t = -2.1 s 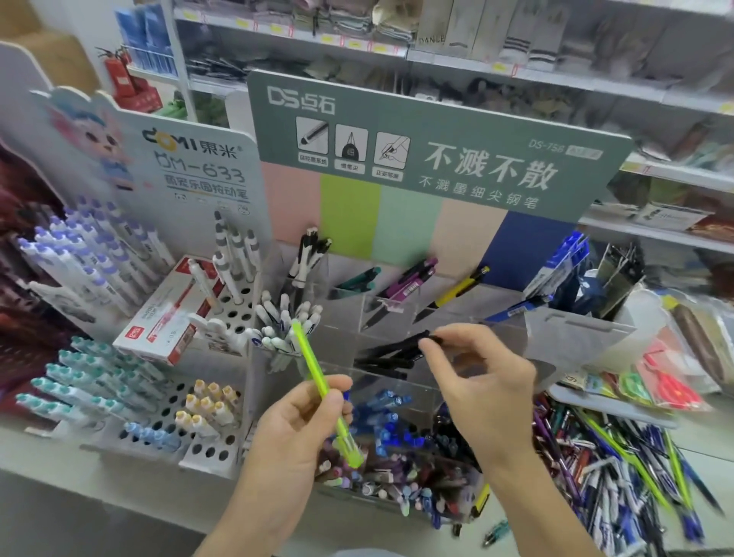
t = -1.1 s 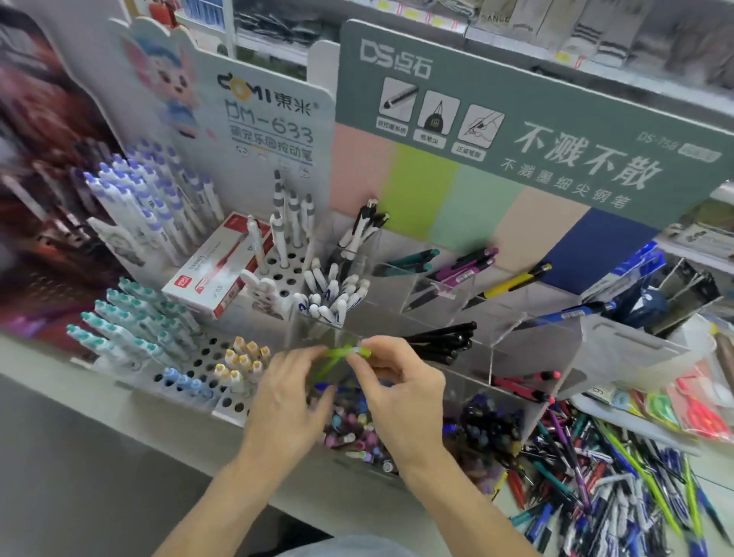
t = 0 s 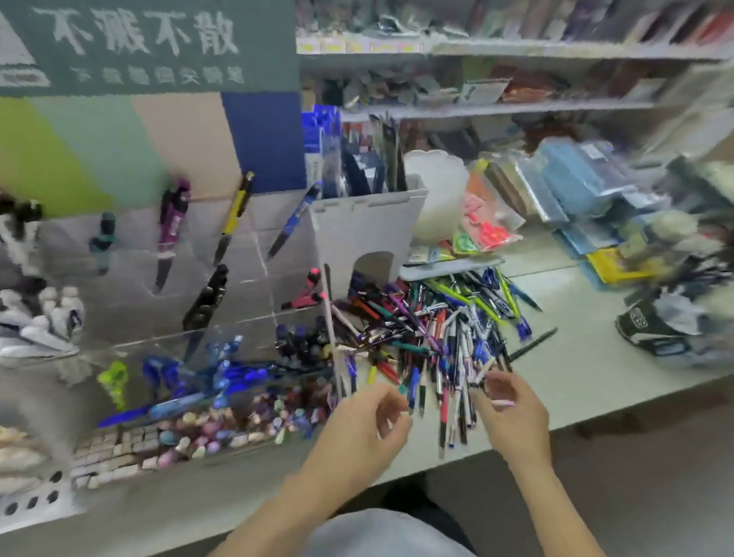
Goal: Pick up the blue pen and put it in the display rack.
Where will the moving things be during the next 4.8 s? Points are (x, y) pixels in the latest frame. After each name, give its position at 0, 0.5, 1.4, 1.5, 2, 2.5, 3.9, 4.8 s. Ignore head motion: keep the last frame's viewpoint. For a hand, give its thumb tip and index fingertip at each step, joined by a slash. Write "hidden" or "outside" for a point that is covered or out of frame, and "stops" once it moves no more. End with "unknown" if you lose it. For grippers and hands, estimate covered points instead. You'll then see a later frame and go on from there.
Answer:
bunch of mostly black and white pens: hidden hidden (464, 360) (463, 362) (460, 365) (448, 349) (484, 375) (493, 364)
left hand: (409, 412)/(408, 408) (453, 401)/(432, 398) (474, 358)/(466, 363) (475, 358)/(472, 363) (480, 365)/(476, 360) (468, 348)/(460, 363) (521, 372)/(504, 370) (495, 328)/(507, 348)
right hand: (472, 387)/(482, 375) (497, 375)/(523, 349) (474, 366)/(469, 368) (470, 362)/(468, 367) (472, 349)/(471, 365) (474, 338)/(464, 367) (468, 319)/(451, 324) (481, 329)/(471, 309)

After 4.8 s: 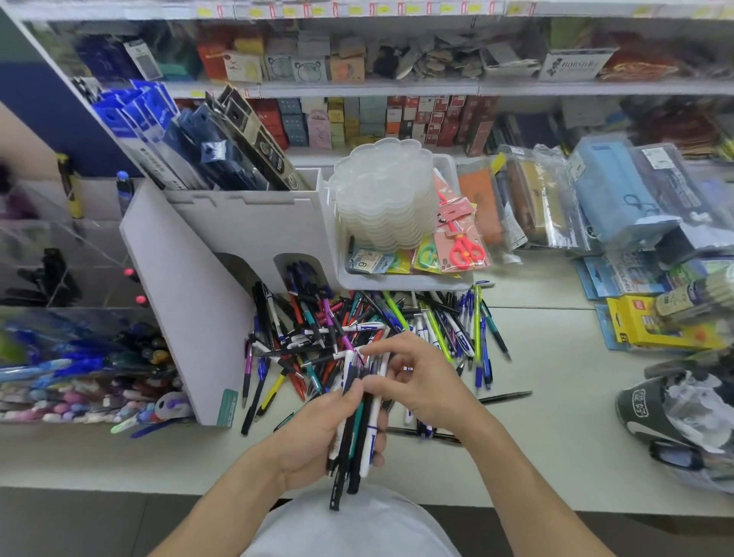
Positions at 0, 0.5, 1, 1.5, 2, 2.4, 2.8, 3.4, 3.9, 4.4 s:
bunch of mostly black and white pens: (357, 423) (339, 407) (333, 395) (335, 403) (336, 407) (338, 394) (308, 387) (228, 373) (25, 398) outside
pair of slim black pens: hidden hidden hidden (330, 431) (332, 424) (350, 419) (397, 335) (271, 391) (54, 432) outside
teal pen with black grip: (357, 423) (342, 402) (327, 398) (338, 395) (324, 387) (314, 380) (303, 374) (228, 373) (19, 399) outside
white pen with black grip: hidden hidden hidden hidden hidden hidden hidden (212, 367) (10, 388) outside
left hand: (371, 381)/(392, 407) (350, 363)/(371, 388) (342, 356)/(370, 385) (344, 352)/(374, 392) (343, 355)/(375, 397) (360, 374)/(371, 389) (339, 361)/(325, 387) (283, 374)/(284, 385) (82, 416)/(62, 419) outside
right hand: (362, 377)/(360, 349) (351, 370)/(360, 342) (348, 376)/(364, 353) (345, 365)/(353, 356) (343, 374)/(348, 355) (375, 375)/(380, 365) (437, 351)/(442, 353) (303, 349)/(305, 331) (83, 373)/(86, 335) outside

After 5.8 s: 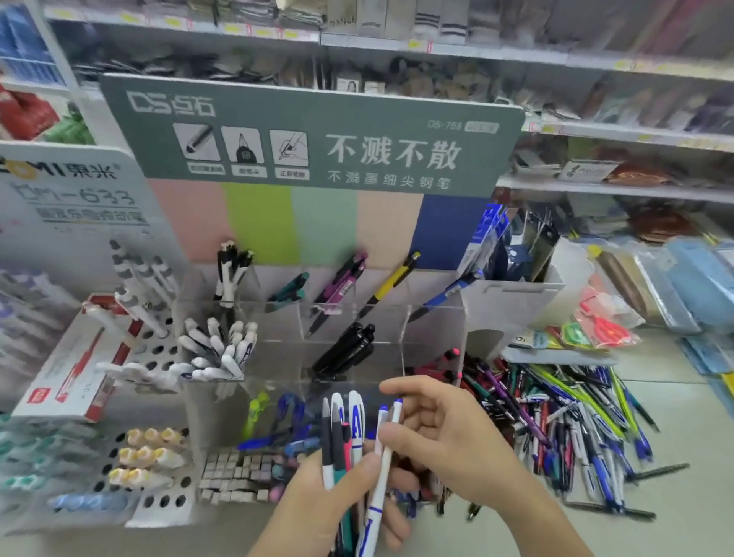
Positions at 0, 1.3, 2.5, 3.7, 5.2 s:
bunch of mostly black and white pens: (347, 465) (341, 457) (373, 501) (202, 482) (142, 408)
three white pens with blue trim: (374, 471) (358, 417) (408, 478) (341, 338) (196, 356)
pink-red pen with black grip: hidden hidden (384, 477) (198, 451) hidden
teal pen with black grip: (341, 477) (337, 451) (370, 513) hidden hidden
white pen with black grip: (328, 465) (322, 449) (358, 496) (184, 477) (147, 416)
left hand: (384, 457)/(410, 444) (356, 415)/(379, 414) (419, 483)/(427, 501) (225, 434)/(248, 418) (188, 382)/(167, 373)
right hand: (378, 433)/(377, 393) (396, 471)/(411, 476) (406, 415)/(400, 414) (368, 295)/(374, 307) (201, 380)/(183, 315)

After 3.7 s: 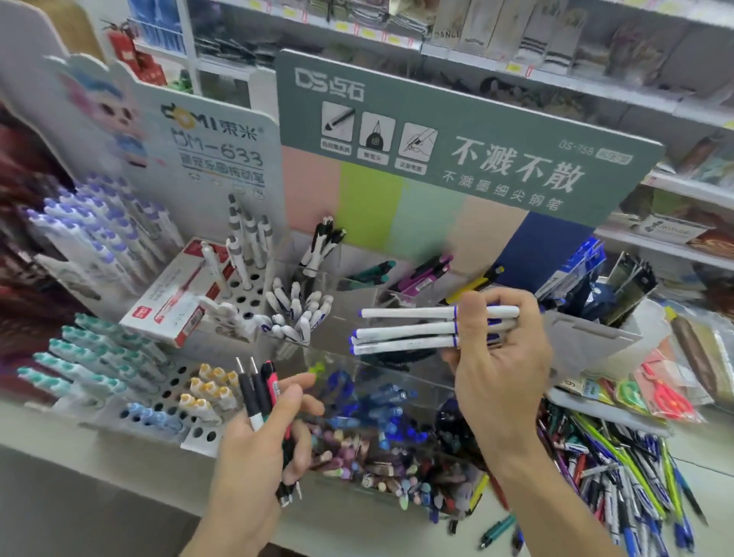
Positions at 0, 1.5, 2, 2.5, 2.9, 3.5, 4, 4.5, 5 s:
bunch of mostly black and white pens: (270, 425) (232, 345) (240, 337) (265, 388) (362, 466) (354, 427) (353, 382) (400, 399) (413, 402)
three white pens with blue trim: (434, 328) (283, 313) (290, 313) (302, 317) stops
pink-red pen with black grip: (275, 396) hidden hidden (274, 381) (383, 458) (472, 396) (533, 304) (496, 383) (514, 384)
teal pen with black grip: hidden hidden hidden (267, 406) (362, 481) (367, 435) (360, 378) (413, 399) (435, 401)
white pen with black grip: (256, 416) (229, 353) (238, 345) (251, 390) (352, 469) (354, 430) (356, 388) (405, 408) (420, 415)
left hand: (297, 388)/(316, 382) (274, 334)/(257, 321) (280, 329)/(263, 320) (281, 345)/(308, 363) (394, 427)/(432, 467) (380, 385)/(407, 392) (375, 373)/(389, 352) (402, 370)/(426, 377) (410, 374)/(441, 377)
right hand: (472, 295)/(473, 308) (282, 336)/(282, 274) (292, 338)/(297, 285) (323, 328)/(313, 313) (391, 416)/(386, 386) (512, 407)/(503, 388) (576, 307)/(596, 301) (510, 371)/(520, 369) (442, 446)/(454, 403)

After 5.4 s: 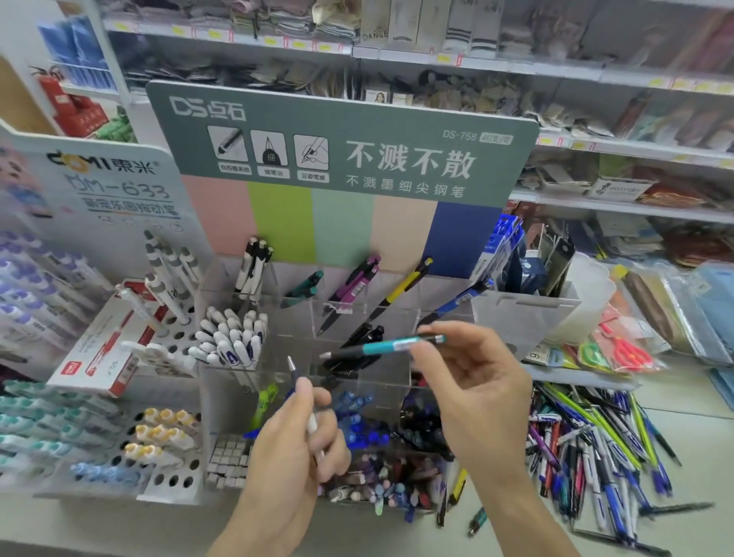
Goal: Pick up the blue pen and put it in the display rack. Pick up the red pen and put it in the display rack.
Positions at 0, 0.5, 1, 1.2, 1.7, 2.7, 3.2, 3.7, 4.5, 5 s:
teal pen with black grip: (382, 347) (278, 286) (278, 286) (278, 286) (278, 286) hidden hidden hidden hidden hidden
white pen with black grip: (307, 413) (268, 386) (263, 241) (247, 260) (245, 257) hidden hidden hidden hidden hidden
bunch of multicolored pens: hidden hidden hidden hidden hidden (583, 472) (580, 467) (568, 475) (566, 473) (579, 471)
left hand: (303, 379)/(333, 401) (274, 380)/(285, 369) (219, 295)/(190, 267) (251, 290)/(233, 256) (273, 284)/(270, 282) (579, 452)/(546, 417) (575, 463)/(549, 427) (566, 472)/(509, 436) (557, 460)/(532, 469) (583, 469)/(577, 479)
right hand: (416, 349)/(426, 333) (325, 266)/(329, 255) (294, 239)/(286, 232) (259, 244)/(265, 219) (383, 328)/(376, 323) (612, 519)/(636, 465) (592, 481)/(605, 452) (588, 482)/(613, 461) (581, 471)/(585, 465) (585, 471)/(594, 472)

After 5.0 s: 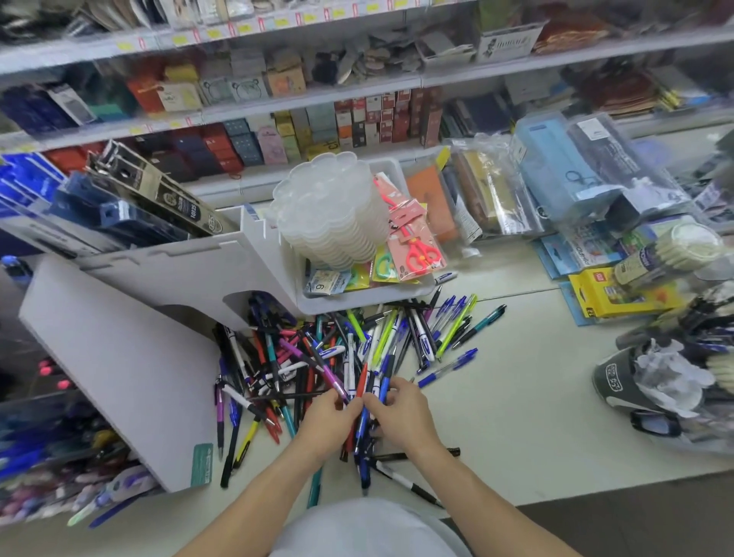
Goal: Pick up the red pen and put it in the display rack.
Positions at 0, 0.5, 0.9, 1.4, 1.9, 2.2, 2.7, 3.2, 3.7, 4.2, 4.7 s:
bunch of multicolored pens: (362, 396) (355, 399) (351, 405) (340, 413) (349, 409) (346, 416) (348, 425) (339, 433) (338, 447) (313, 428) (315, 448)
white pen with blue trim: hidden hidden hidden hidden hidden hidden hidden hidden hidden (324, 426) (337, 435)
left hand: (360, 395)/(359, 405) (349, 396)/(356, 400) (344, 407)/(348, 400) (327, 415)/(343, 412) (349, 423)/(354, 430) (374, 438)/(373, 421) (373, 452)/(375, 447) (376, 441)/(367, 441) (376, 451)/(373, 448) (341, 425)/(337, 412) (342, 436)/(348, 430)
right hand: (366, 395)/(375, 394) (366, 397)/(381, 424) (348, 416)/(349, 433) (324, 415)/(326, 423) (333, 405)/(344, 413) (319, 414)/(328, 407) (329, 373)/(341, 330) (340, 344)/(339, 328) (314, 383)/(317, 369) (330, 381)/(335, 364) (324, 381)/(330, 364)

